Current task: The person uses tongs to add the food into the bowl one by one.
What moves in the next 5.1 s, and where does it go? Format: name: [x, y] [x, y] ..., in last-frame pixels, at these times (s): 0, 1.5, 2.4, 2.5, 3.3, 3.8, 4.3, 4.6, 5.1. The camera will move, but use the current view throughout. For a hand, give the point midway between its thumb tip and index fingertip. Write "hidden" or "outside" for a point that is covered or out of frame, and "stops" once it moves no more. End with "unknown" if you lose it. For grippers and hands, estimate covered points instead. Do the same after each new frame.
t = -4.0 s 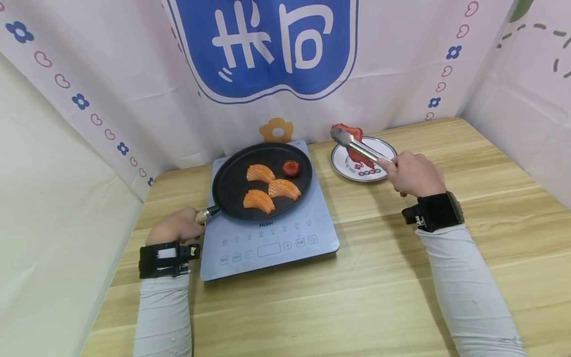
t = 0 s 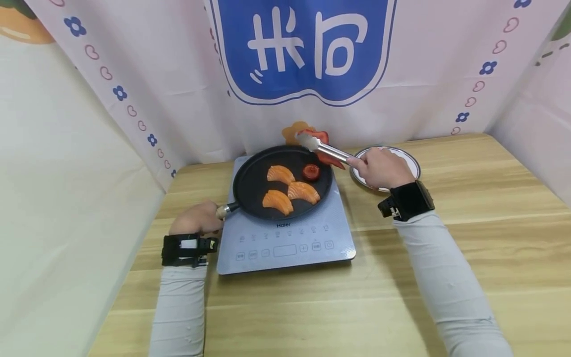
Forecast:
metal tongs: [332, 152] [300, 152] [299, 157] [299, 158] [297, 152] [304, 153] [312, 153] [316, 154] [321, 159]
long red piece of meat: [322, 148] [291, 152] [289, 159] [289, 159] [283, 162] [287, 158] stops
right hand: [349, 171] [318, 164] [318, 169] [317, 169] [315, 164] [322, 164] [331, 165] [335, 167] [340, 171]

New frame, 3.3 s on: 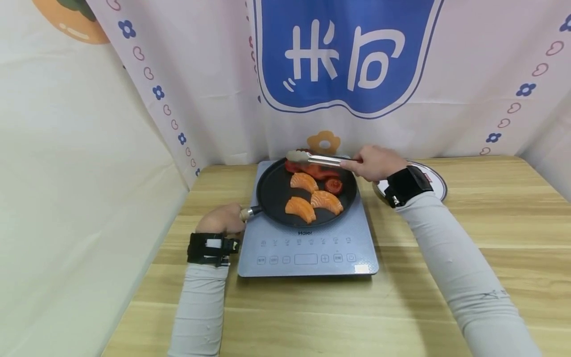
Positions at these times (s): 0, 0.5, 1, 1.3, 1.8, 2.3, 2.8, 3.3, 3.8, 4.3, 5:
metal tongs: [325, 160] [331, 161] [340, 162] [344, 163] [349, 169] [359, 173] [375, 178] [411, 172] [425, 173] [429, 177] [429, 182]
right hand: [342, 173] [349, 173] [358, 175] [362, 177] [368, 182] [376, 190] [392, 195] [429, 191] [443, 194] [446, 198] [442, 200]

